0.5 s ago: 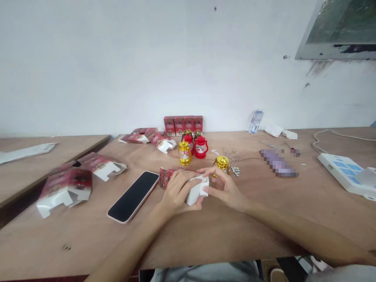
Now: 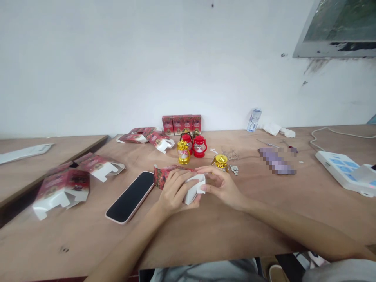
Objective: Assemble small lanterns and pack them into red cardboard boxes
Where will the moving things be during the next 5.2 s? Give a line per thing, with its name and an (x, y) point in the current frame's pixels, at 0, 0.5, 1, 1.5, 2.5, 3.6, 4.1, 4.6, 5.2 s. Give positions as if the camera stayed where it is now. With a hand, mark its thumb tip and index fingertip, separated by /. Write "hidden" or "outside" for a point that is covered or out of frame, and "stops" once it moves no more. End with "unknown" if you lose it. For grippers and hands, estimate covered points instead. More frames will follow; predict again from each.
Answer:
red cardboard box: (183, 186) (190, 189) (191, 166) (191, 171) (192, 174) (199, 181) (198, 180) (199, 184) (199, 183)
small gold lantern: (220, 164) (220, 164) (220, 164) (218, 169) (201, 149) (197, 176) (199, 177) hidden hidden
left hand: (199, 192)/(200, 183) (205, 206)/(202, 192) (192, 176)/(178, 153) (190, 182)/(184, 158) (198, 185)/(180, 161) (197, 192)/(198, 172) (199, 191)/(197, 159) (201, 197)/(192, 168) (201, 198)/(198, 182)
right hand: (201, 189)/(198, 175) (201, 198)/(195, 172) (194, 192)/(184, 191) (217, 174)/(215, 156) (201, 148)/(206, 128) (203, 165)/(202, 141) (202, 163)/(194, 155) (200, 189)/(190, 175) (199, 191)/(188, 178)

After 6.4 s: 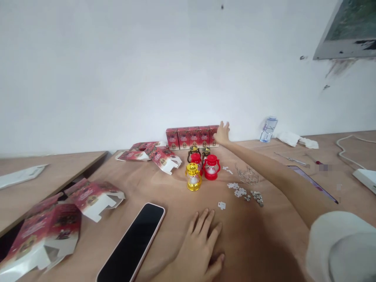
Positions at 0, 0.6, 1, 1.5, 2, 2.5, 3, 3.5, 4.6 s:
small gold lantern: (193, 177) (190, 181) (210, 205) (199, 207) (204, 205) (208, 206) (222, 222) (225, 224) (225, 222)
left hand: (218, 259)/(223, 225) (217, 250)/(220, 224) (220, 240)/(203, 197) (210, 215)/(199, 200) (214, 212)/(204, 195) (213, 214)/(205, 196) (220, 226)/(218, 208) (225, 232)/(219, 212) (221, 228)/(220, 211)
right hand: (214, 136)/(217, 121) (191, 171)/(187, 179) (208, 225)/(207, 207) (221, 208)/(219, 204) (244, 197)/(241, 191) (248, 195)/(248, 197) (257, 221)/(252, 221) (257, 237)/(252, 239) (249, 235)/(244, 239)

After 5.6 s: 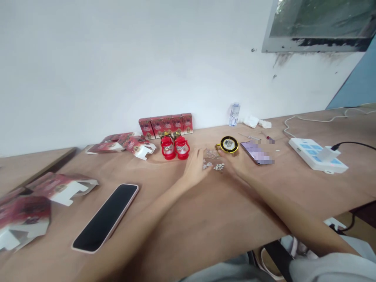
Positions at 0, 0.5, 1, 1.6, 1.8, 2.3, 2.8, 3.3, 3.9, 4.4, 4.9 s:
small gold lantern: (229, 146) (227, 150) (218, 159) (218, 157) (222, 153) (219, 156) (217, 158) stops
left hand: (212, 167)/(209, 150) (218, 169)/(216, 170) (217, 155)/(215, 155) (210, 147)/(208, 146) (207, 163)/(209, 165) (208, 169)/(210, 172) (206, 151)/(207, 152) (216, 157)/(216, 157) (207, 151)/(205, 153) (198, 169)/(205, 169) (197, 158)/(200, 160)
right hand: (218, 152)/(223, 144) (220, 153)/(224, 146) (214, 162)/(214, 152) (213, 162)/(215, 152) (216, 158)/(219, 149) (215, 161)/(216, 154) (212, 163)/(214, 154) (212, 165)/(213, 154) (211, 164)/(216, 152) (209, 166)/(213, 153) (208, 168)/(212, 155)

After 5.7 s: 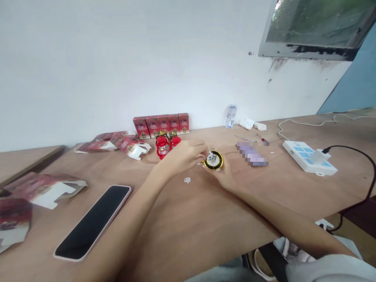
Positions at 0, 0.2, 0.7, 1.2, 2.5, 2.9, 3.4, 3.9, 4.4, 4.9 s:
small gold lantern: (213, 161) (214, 160) (214, 161) (215, 160) (218, 156) stops
small white battery cover: (209, 154) (211, 155) (213, 157) hidden (218, 156) (219, 156) (219, 156) (218, 157) (220, 157) (221, 155)
left hand: (205, 156)/(205, 159) (209, 158)/(208, 162) (214, 157)/(216, 156) (214, 161)/(205, 160) (215, 160)/(216, 161) (216, 160)/(215, 161) (216, 159)/(216, 160) (217, 158)/(213, 148) (220, 159)/(222, 153) (216, 157)/(220, 154)
right hand: (204, 168)/(210, 155) (205, 167)/(211, 155) (206, 168)/(211, 154) (206, 168)/(211, 154) (210, 165)/(216, 152) (210, 164)/(216, 154) (210, 164)/(215, 153) (210, 164)/(215, 153) (211, 165)/(215, 154) (214, 162)/(218, 150)

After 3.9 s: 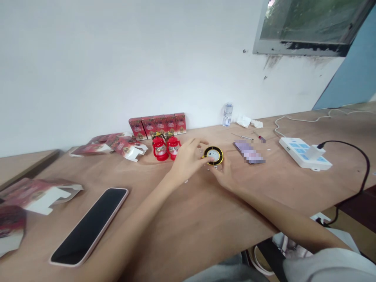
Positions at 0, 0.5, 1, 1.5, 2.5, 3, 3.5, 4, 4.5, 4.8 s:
left hand: (213, 158)/(209, 147) (216, 158)/(218, 152) (213, 156)/(216, 153) (211, 158)/(218, 157) (220, 163)/(215, 153) (217, 162)/(214, 151) (216, 161)/(212, 153) (205, 149)/(203, 134) (198, 153)/(196, 150) (199, 153)/(196, 150)

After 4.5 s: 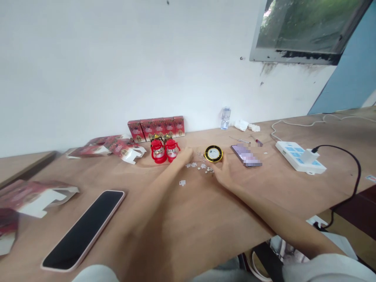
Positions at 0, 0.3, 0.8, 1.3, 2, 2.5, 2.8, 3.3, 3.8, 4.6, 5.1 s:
small gold lantern: (214, 154) (214, 154) (210, 159) (208, 163) (208, 163) (208, 164) (208, 165) (208, 168) (197, 181) (199, 173) (196, 177)
small white battery cover: (214, 154) (214, 154) (210, 158) (207, 163) (207, 163) (206, 164) (206, 166) (201, 174) (196, 183) (199, 172) (198, 183)
left hand: (196, 156)/(194, 153) (197, 156)/(194, 153) (202, 150)/(205, 152) (207, 156)/(210, 157) (203, 159)/(206, 162) (206, 160)/(207, 161) (206, 159)/(208, 163) (202, 162)/(206, 164) (195, 178)/(193, 165) (186, 186)/(186, 184) (178, 180)/(181, 184)
right hand: (207, 161)/(214, 152) (207, 161)/(214, 152) (205, 165)/(210, 154) (203, 169)/(207, 156) (202, 169)/(208, 157) (203, 170)/(207, 156) (202, 170)/(206, 157) (202, 172)/(205, 159) (197, 184)/(195, 169) (196, 180)/(198, 165) (198, 180)/(195, 168)

